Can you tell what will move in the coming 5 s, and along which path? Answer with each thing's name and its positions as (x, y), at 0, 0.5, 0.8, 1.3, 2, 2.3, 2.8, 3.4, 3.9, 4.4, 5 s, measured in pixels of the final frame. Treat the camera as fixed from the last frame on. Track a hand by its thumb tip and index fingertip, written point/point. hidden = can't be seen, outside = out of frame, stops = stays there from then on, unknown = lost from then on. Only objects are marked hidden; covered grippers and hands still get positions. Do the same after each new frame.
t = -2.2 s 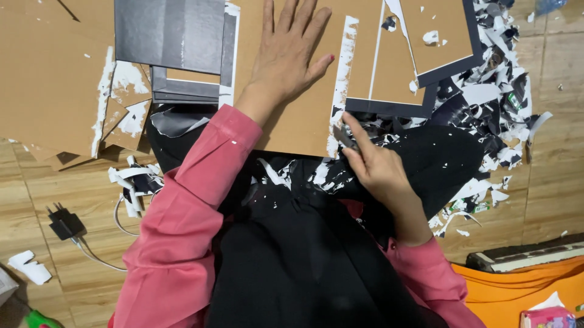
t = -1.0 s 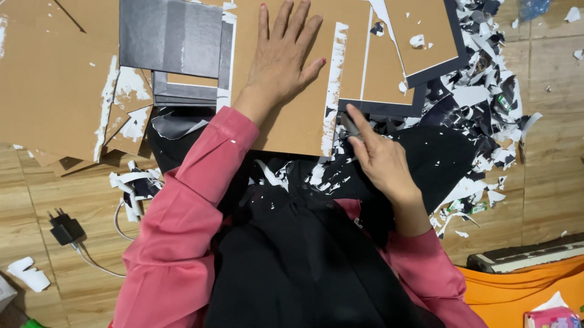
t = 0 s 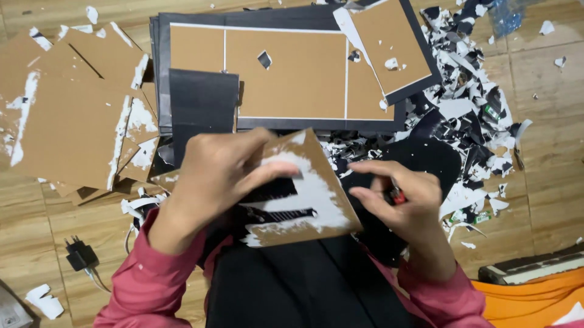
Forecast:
square cardboard panel with torn paper: (266, 191) (273, 200) (275, 199) (274, 200) (282, 196) (280, 195) (269, 173) (288, 112) (282, 121) (279, 108) (314, 144)
red utility knife: (397, 195) (369, 191) (371, 193) (368, 192) (360, 183) (343, 180) (354, 189) (359, 175) (350, 175) (321, 178) (383, 78)
left hand: (297, 175)/(272, 156) (302, 167)/(278, 156) (302, 170)/(279, 161) (306, 167)/(278, 162) (312, 165)/(291, 157) (307, 163)/(296, 156) (311, 134)/(284, 129) (200, 136)/(179, 113) (223, 162)/(225, 163) (267, 172)/(267, 173) (276, 192)/(277, 184)
right hand: (349, 190)/(355, 167) (336, 182)/(335, 181) (340, 186)/(339, 187) (340, 185)/(338, 188) (334, 180)/(334, 180) (317, 167)/(318, 167) (326, 191)/(329, 182) (342, 153)/(340, 154) (336, 160)/(333, 162) (303, 163)/(304, 157) (380, 64)/(375, 70)

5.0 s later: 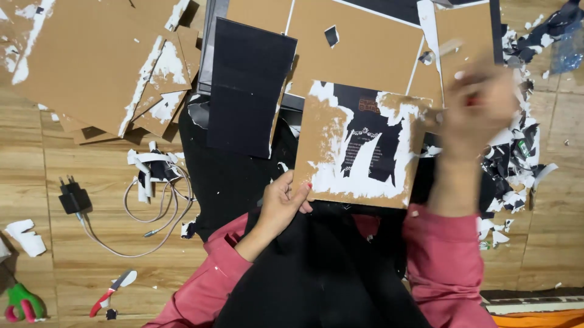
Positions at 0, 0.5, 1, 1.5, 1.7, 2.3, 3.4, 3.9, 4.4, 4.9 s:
square cardboard panel with torn paper: (362, 144) (353, 135) (358, 142) (364, 154) (364, 153) (363, 151) (356, 146) (357, 149) (356, 153) (364, 166)
red utility knife: (471, 96) (415, 159) (434, 154) (395, 190) (394, 188) (390, 176) (376, 139) (384, 187) (389, 170) (395, 153)
left hand: (310, 185)/(311, 175) (304, 180)/(304, 171) (310, 186)/(313, 178) (325, 199)/(325, 191) (323, 201)/(321, 196) (322, 201)/(320, 198) (330, 198)/(325, 188) (326, 198)/(325, 189) stops
right hand: (472, 79)/(466, 85) (394, 144)/(412, 129) (427, 153)/(441, 131) (336, 157)/(328, 128) (335, 155)/(325, 129) (344, 151)/(343, 114) (373, 147)/(383, 117) (318, 154)/(309, 125) (387, 96)/(391, 63) (330, 148)/(307, 129)

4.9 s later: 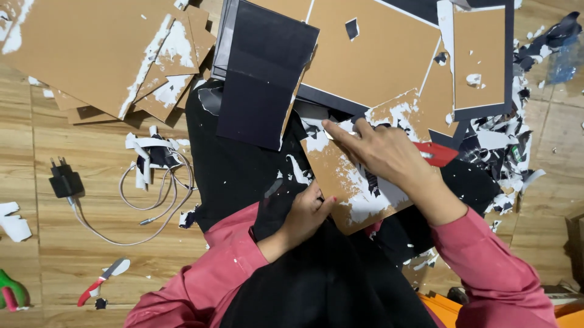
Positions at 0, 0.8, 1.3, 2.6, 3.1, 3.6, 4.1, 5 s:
square cardboard panel with torn paper: (376, 162) (350, 130) (351, 127) stops
red utility knife: (415, 150) (425, 144) (403, 160) (427, 184) (424, 145) (443, 187) (489, 124) (410, 141)
left hand: (333, 195)/(331, 182) (369, 57)/(385, 47) (388, 74)/(385, 73) (389, 80)/(385, 81) (387, 78)/(384, 80) (385, 79)/(383, 80) (383, 81)/(383, 80) (382, 73)/(383, 69)
right hand: (349, 142)/(327, 121) (431, 150)/(422, 131) (401, 166)/(417, 136) (398, 149)/(401, 121) (424, 155)/(434, 125) (403, 148)/(410, 118) (494, 132)/(508, 102) (404, 150)/(419, 123)

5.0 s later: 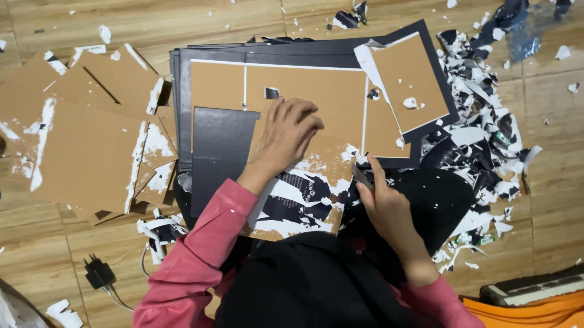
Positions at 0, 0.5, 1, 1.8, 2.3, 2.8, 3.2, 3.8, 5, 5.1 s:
square cardboard panel with torn paper: (301, 180) (307, 183) (302, 188) (301, 187) (301, 187) (298, 203) (299, 204) (301, 208) (312, 223) (313, 223)
red utility knife: (363, 178) (377, 193) (400, 204) (383, 191) (371, 173) (365, 188) (392, 220) (373, 194) (381, 216) (374, 214)
left hand: (316, 131)/(317, 127) (328, 144)/(330, 120) (329, 155)/(330, 125) (328, 157)/(330, 128) (329, 158)/(329, 131) (345, 159)/(333, 155) (339, 158)/(334, 154) (339, 156)/(328, 154) (344, 182)/(336, 181) (345, 187)/(337, 184)
right hand: (359, 187)/(368, 158) (358, 184)/(364, 166) (364, 177)/(359, 147) (363, 182)/(362, 152) (366, 172)/(363, 146) (364, 195)/(361, 163) (360, 191)/(352, 167) (372, 201)/(373, 173) (373, 192)/(368, 195) (365, 192)/(361, 192)

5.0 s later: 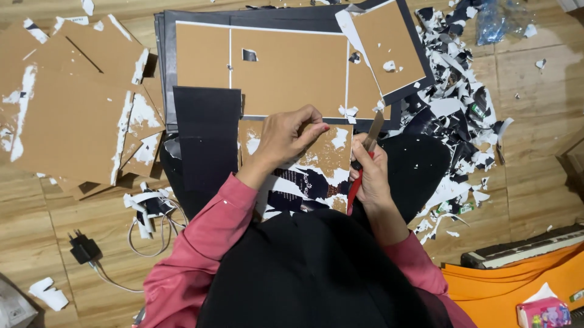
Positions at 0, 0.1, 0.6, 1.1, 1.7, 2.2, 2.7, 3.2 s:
square cardboard panel with torn paper: (297, 171) (299, 173) (292, 172) (294, 171) (293, 172) (291, 155) outside (290, 94)
red utility knife: (363, 164) (357, 165) (368, 168) (370, 163) (353, 172) (358, 175) (385, 174) (364, 183)
left hand: (326, 125)/(318, 126) (327, 129)/(319, 129) (320, 119)/(307, 121) (325, 125)/(311, 126) (314, 126)/(307, 127) (315, 97)/(298, 95) (246, 19)/(250, 19) (319, 153)/(316, 122)
right hand: (354, 141)/(350, 146) (348, 143)/(344, 146) (347, 154)/(348, 149) (349, 153)/(350, 157) (335, 154)/(338, 160) (345, 151)/(345, 166) (385, 139)/(373, 137) (367, 151)/(365, 136)

